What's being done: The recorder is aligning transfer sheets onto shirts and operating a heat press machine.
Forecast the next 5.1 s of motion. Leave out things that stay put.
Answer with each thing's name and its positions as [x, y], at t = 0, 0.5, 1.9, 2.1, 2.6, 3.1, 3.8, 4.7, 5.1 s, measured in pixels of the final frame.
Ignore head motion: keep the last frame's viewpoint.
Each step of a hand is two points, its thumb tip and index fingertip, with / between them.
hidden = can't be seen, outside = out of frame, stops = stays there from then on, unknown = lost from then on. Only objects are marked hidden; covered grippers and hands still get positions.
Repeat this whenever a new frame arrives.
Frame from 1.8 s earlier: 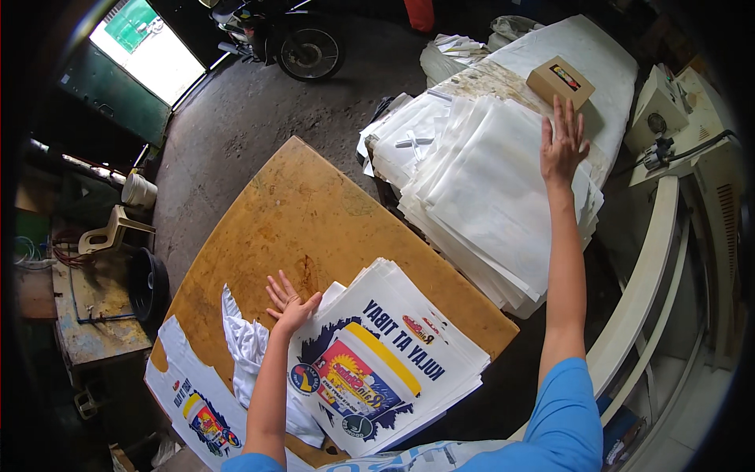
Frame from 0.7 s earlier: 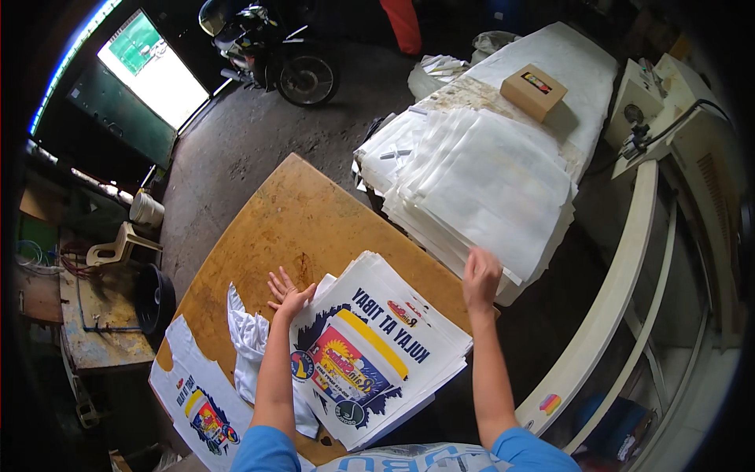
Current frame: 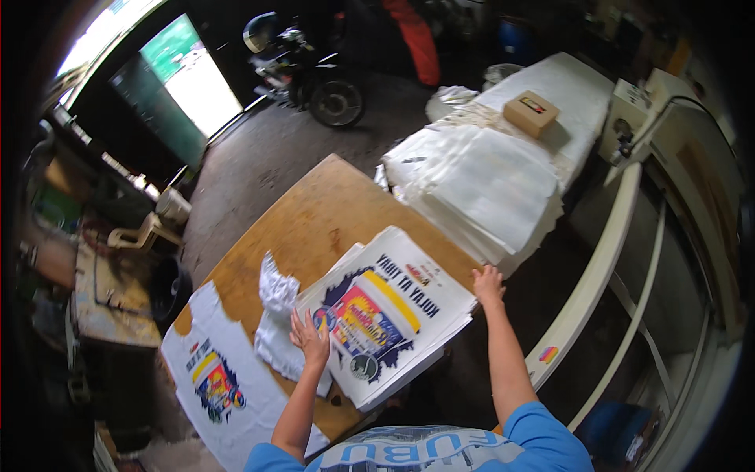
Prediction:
left hand: [325, 328]/[306, 311] [283, 417]/[265, 424] [289, 413]/[267, 421] [280, 427]/[265, 431] [265, 468]/[277, 455] [293, 461]/[296, 448] [294, 441]/[295, 426] [309, 464]/[313, 458] outside
right hand: [474, 271]/[486, 269] [481, 268]/[492, 266] [455, 328]/[467, 339] [442, 341]/[449, 347] [421, 355]/[415, 352] [420, 354]/[413, 350] [414, 353]/[406, 348] [421, 356]/[413, 351] [416, 373]/[409, 369]

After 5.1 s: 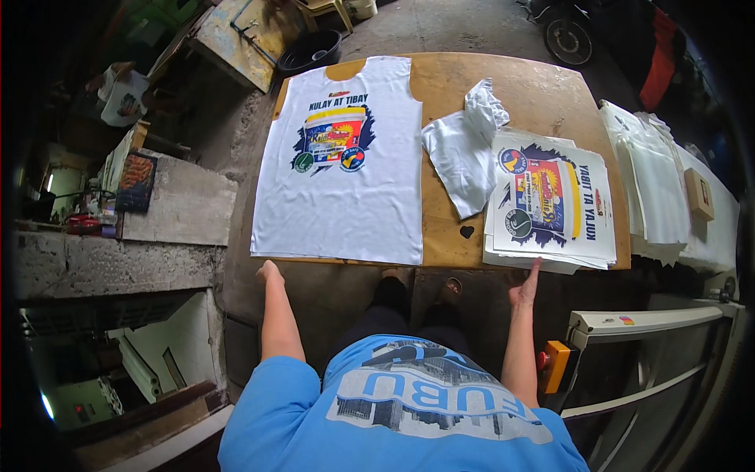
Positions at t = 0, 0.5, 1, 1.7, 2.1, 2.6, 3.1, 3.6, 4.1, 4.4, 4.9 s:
left hand: [268, 265]/[268, 268] [255, 213]/[248, 217] [267, 173]/[264, 177] [309, 156]/[309, 164] [291, 155]/[297, 163] [263, 194]/[269, 207] [261, 198]/[269, 206] [262, 198]/[269, 209] stops
right hand: [540, 259]/[525, 254] [470, 243]/[464, 248] [481, 252]/[474, 272] [472, 250]/[464, 264] [476, 252]/[468, 266] [484, 254]/[472, 268] stops

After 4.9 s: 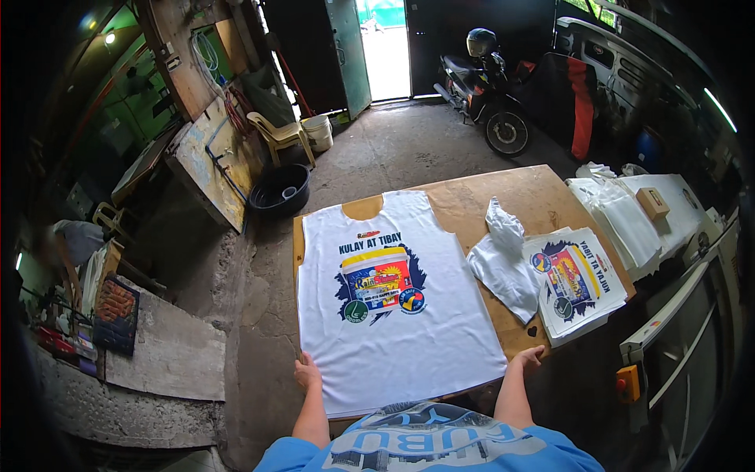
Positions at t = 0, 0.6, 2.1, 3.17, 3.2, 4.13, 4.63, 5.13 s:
left hand: [305, 352]/[301, 363] [304, 352]/[302, 365] [304, 351]/[301, 362] [327, 346]/[308, 339] [338, 348]/[321, 338] [417, 386]/[407, 355] [442, 382]/[431, 363] [536, 415]/[530, 410]
right hand: [543, 344]/[529, 362] [545, 344]/[530, 362] [544, 341]/[530, 360] [490, 452]/[488, 456] [491, 455]/[489, 459] outside outside outside

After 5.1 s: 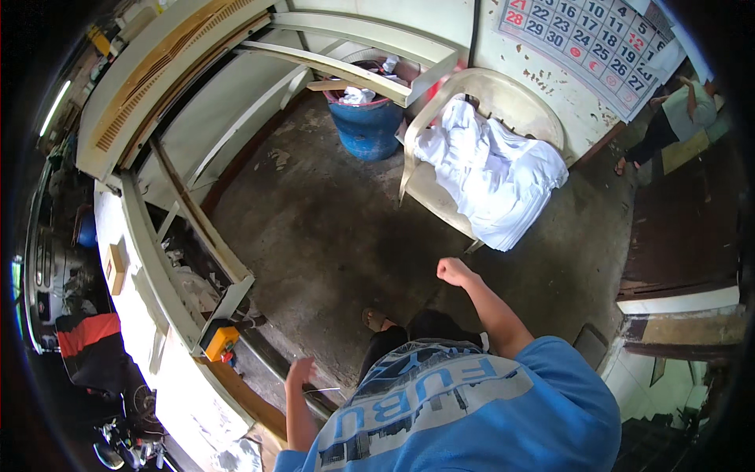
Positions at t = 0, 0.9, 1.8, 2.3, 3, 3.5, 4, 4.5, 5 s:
plain white shirt fabric: [505, 183] [522, 160] [532, 145] [579, 104] [538, 170] [551, 173] [422, 124] stops
left hand: [309, 366]/[309, 370] [446, 245]/[438, 241] [462, 154]/[461, 146] [485, 107]/[494, 95] [405, 278]/[404, 279] [426, 297]/[421, 296] [428, 299]/[422, 297] [389, 301]/[386, 300] [252, 274]/[231, 279]
right hand: [431, 275]/[434, 274] [504, 192]/[502, 191] [545, 121]/[537, 115] [643, 151]/[637, 138] [531, 167]/[538, 160] [555, 172]/[553, 170] [531, 206]/[529, 204] [465, 151]/[459, 149] [408, 87]/[405, 74]

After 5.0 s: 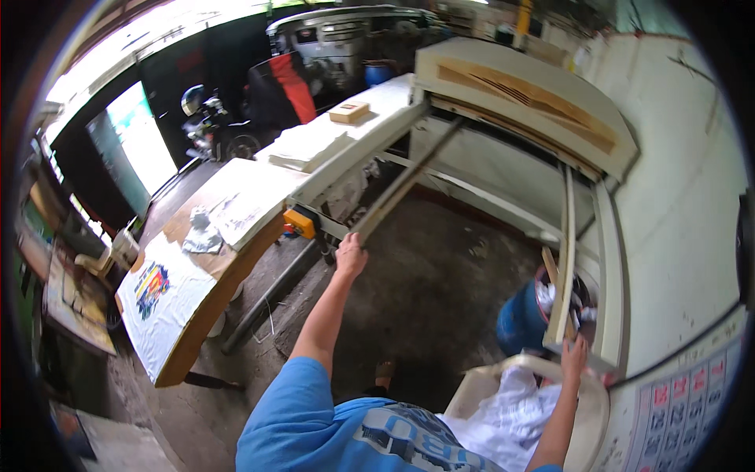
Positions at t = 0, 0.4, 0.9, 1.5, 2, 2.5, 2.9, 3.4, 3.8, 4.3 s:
left hand: [364, 252]/[358, 234] [369, 230]/[357, 227] [358, 250]/[353, 232] stops
right hand: [566, 344]/[578, 337] [572, 336]/[580, 343] [562, 340]/[572, 340] [553, 351]/[562, 346] stops

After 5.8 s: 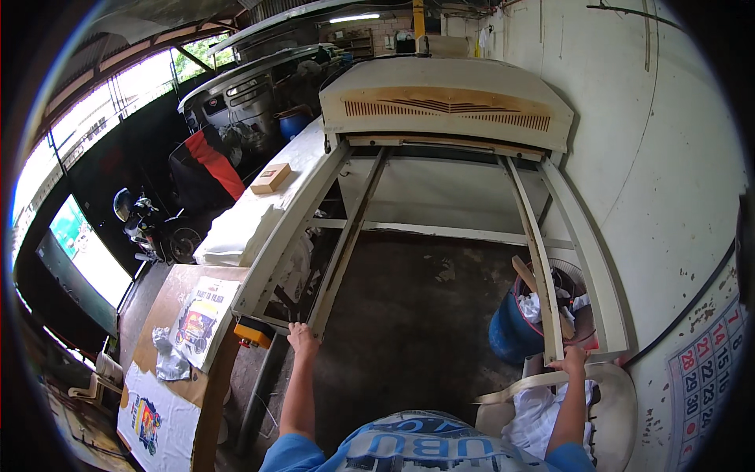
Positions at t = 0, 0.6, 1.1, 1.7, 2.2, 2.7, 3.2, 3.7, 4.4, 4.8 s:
left hand: [317, 343]/[306, 330] [317, 343]/[305, 330] [317, 343]/[304, 330] [317, 343]/[304, 329] [318, 341]/[306, 329] [318, 343]/[305, 330] [332, 370]/[325, 358] [317, 412]/[316, 408] [261, 282]/[263, 281] [276, 265]/[272, 264]
right hand: [550, 366]/[562, 356] [550, 366]/[561, 357] [549, 365]/[561, 356] [549, 366]/[560, 356] [550, 365]/[562, 355] [550, 367]/[562, 356] [549, 365]/[560, 354] [542, 375]/[554, 358] [434, 445]/[436, 439] [408, 471]/[412, 468]

